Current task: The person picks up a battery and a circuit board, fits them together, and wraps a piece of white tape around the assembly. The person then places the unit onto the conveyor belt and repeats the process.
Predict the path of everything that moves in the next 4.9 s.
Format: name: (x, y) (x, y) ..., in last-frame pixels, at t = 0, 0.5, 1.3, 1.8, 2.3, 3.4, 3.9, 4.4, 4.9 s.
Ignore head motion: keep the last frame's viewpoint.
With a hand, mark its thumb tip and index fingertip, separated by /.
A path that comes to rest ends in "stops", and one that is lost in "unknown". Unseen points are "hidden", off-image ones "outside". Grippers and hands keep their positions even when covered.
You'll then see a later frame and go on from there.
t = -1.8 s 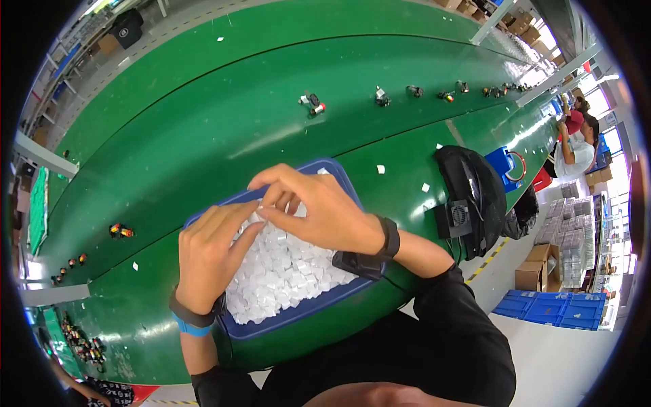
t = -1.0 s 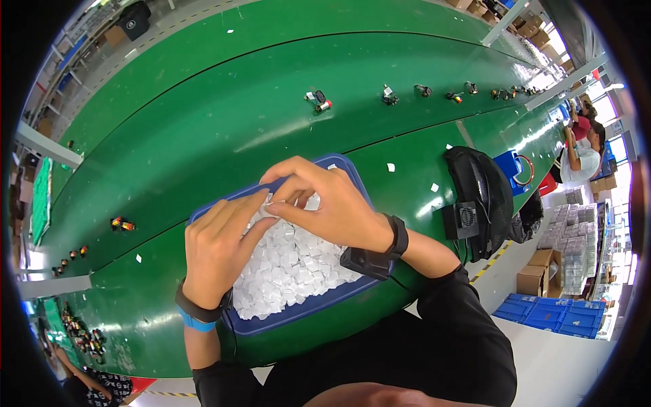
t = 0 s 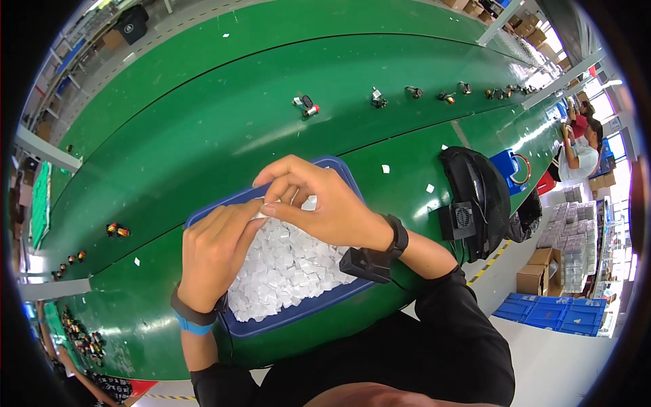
red-capped battery and circuit board assembly: (308, 105) (308, 105) (308, 105) (308, 105) (301, 104) (268, 207) (259, 203) (294, 202) (298, 214)
small white tape piece: (259, 213) (263, 211) (266, 210) (275, 211) hidden hidden hidden hidden hidden
left hand: (258, 222)/(256, 208) (259, 220)/(258, 205) (261, 222)/(261, 213) (266, 228)/(256, 228) (264, 211)/(255, 207) (253, 210)/(256, 201) (249, 201)/(264, 207) (262, 219)/(265, 210) (284, 245)/(274, 222)
right hand: (269, 210)/(262, 183) (271, 206)/(264, 180) (275, 209)/(268, 186) (287, 219)/(284, 206) (303, 107)/(312, 96) (285, 215)/(292, 189) (291, 192)/(296, 192) (287, 221)/(300, 203) (286, 232)/(292, 212)

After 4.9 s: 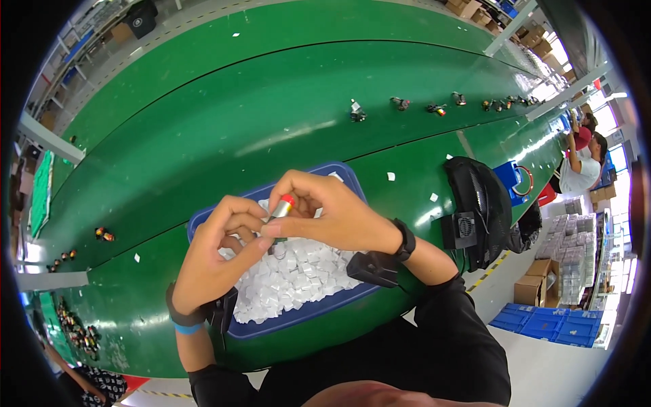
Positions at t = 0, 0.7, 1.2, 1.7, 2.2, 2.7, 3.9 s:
red-capped battery and circuit board assembly: (281, 212) (249, 196) (241, 193) (269, 211) (274, 215) (264, 224) (249, 202)
left hand: (268, 246)/(260, 222) (237, 205)/(239, 201) (237, 205)/(235, 198) (254, 222)/(250, 210) (258, 236)/(258, 211) (243, 214)/(250, 191) (250, 210)/(251, 179)
right hand: (271, 232)/(278, 212) (269, 227)/(269, 212) (277, 202)/(287, 191) (273, 221)/(271, 200) (280, 221)/(280, 206) (278, 240)/(277, 225) (279, 223)/(278, 193)

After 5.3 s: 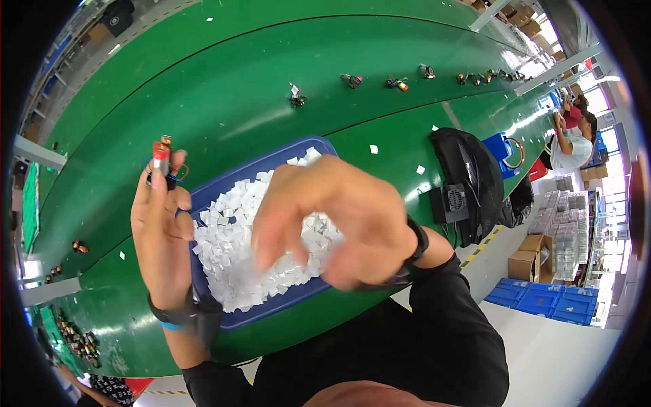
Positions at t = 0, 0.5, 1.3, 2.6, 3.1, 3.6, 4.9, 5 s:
red-capped battery and circuit board assembly: (162, 163) (185, 161) (217, 182) (172, 179) (146, 211) stops
red-capped battery and circuit board assembly: (297, 97) (297, 97) (297, 97) (297, 97) (297, 97) hidden (244, 193) (247, 183)
left hand: (161, 174)/(171, 153) (168, 176)/(182, 161) (214, 192)/(225, 185) (170, 180)/(174, 177) (187, 190)/(185, 170) (218, 201)/(222, 190) (229, 198)/(244, 194) (221, 203)/(236, 198)
right hand: (285, 256)/(250, 213) (475, 342)/(349, 400) (246, 203)/(243, 188) (275, 151)/(261, 122) (252, 142)/(247, 127) (259, 123)/(261, 105) (278, 223)/(269, 217) (284, 224)/(272, 220)

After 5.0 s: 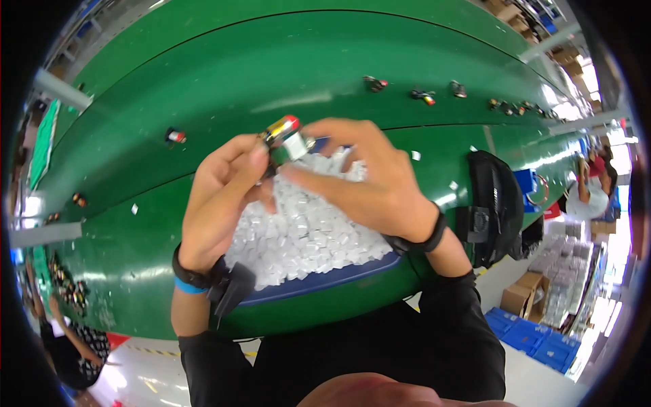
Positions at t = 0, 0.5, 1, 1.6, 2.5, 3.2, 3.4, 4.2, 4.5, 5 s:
red-capped battery and circuit board assembly: (283, 138) (291, 151) (298, 147) (292, 145) (298, 147) (319, 172) (331, 171) (323, 194) (317, 215) (301, 220)
left hand: (250, 154)/(265, 155) (267, 162)/(277, 155) (288, 172)/(288, 148) (282, 173)/(282, 147) (296, 175)/(289, 147) (296, 184)/(292, 173) (305, 183)/(301, 177) (301, 200)/(297, 193) (287, 176)/(291, 180) (282, 172)/(282, 163)
right hand: (309, 189)/(299, 181) (315, 214)/(325, 201) (329, 177)/(318, 166) (320, 174)/(308, 153) (339, 177)/(335, 160) (313, 176)/(321, 156) (316, 180)/(333, 159) (317, 205)/(320, 183) (319, 223)/(319, 211) (317, 222)/(307, 221)

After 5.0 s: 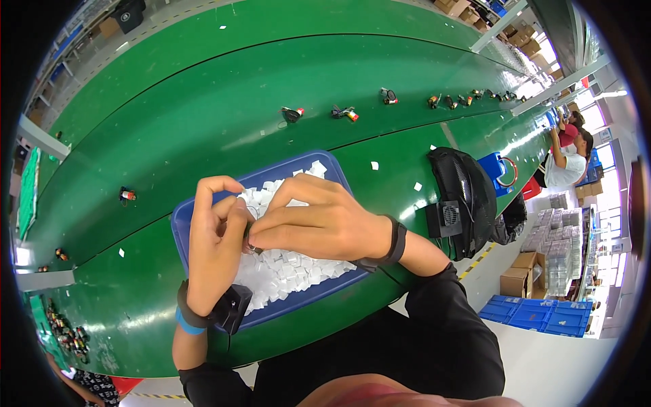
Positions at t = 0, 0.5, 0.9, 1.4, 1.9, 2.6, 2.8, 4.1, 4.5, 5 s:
red-capped battery and circuit board assembly: (250, 238) (259, 236) (239, 228) (248, 215) (283, 203) (295, 192) (296, 195) hidden (209, 150) (209, 150)
red-capped battery and circuit board assembly: (292, 114) (292, 114) (292, 114) (292, 114) (292, 114) (292, 114) (292, 114) (268, 129) (279, 189) (270, 180)
left hand: (239, 198)/(237, 190) (250, 204)/(256, 193) (250, 229)/(256, 211) (252, 231)/(259, 202) (307, 219)/(301, 187) (296, 208)/(286, 168) (298, 210)/(294, 175) (222, 151)/(220, 134) (266, 186)/(271, 168) (266, 202)/(258, 171)
right hand: (276, 241)/(262, 240) (280, 239)/(271, 231) (273, 232)/(262, 223) (279, 223)/(265, 215) (313, 199)/(311, 197) (307, 209)/(312, 184) (305, 206)/(308, 189) (274, 136)/(280, 148) (298, 168)/(294, 184) (287, 200)/(296, 186)

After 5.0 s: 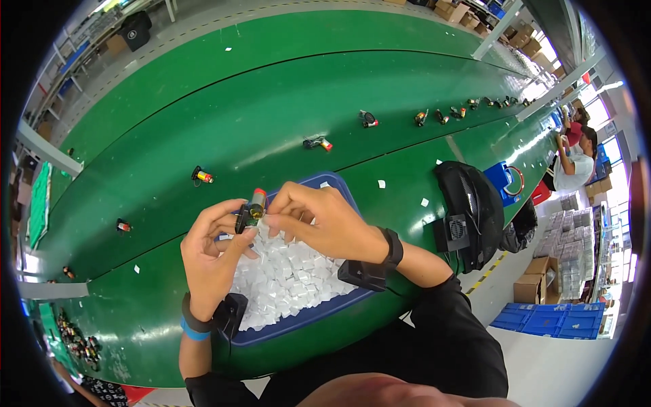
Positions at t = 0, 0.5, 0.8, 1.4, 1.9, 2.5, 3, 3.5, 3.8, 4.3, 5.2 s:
red-capped battery and circuit board assembly: (252, 211) (257, 217) (241, 213) (250, 237) (254, 241) (257, 237) (253, 228) (264, 236) (259, 230) (212, 158) (211, 161)
red-capped battery and circuit board assembly: (317, 143) (317, 143) (317, 143) (317, 143) (317, 143) (317, 143) (317, 143) (317, 143) (317, 143) (284, 149) (257, 220)
left hand: (250, 231)/(241, 202) (255, 234)/(247, 204) (243, 235)/(239, 206) (261, 244)/(250, 210) (258, 240)/(257, 204) (276, 247)/(273, 218) (261, 234)/(246, 200) (274, 243)/(264, 215) (263, 232)/(260, 213) (214, 154)/(201, 150) (252, 237)/(242, 225)
right hand: (269, 229)/(277, 214) (276, 223)/(280, 209) (286, 224)/(284, 210) (293, 223)/(279, 218) (291, 254)/(280, 241) (291, 225)/(288, 222) (287, 237)/(286, 218) (281, 236)/(277, 227) (276, 241)/(270, 228) (290, 149)/(292, 140) (274, 238)/(270, 227)

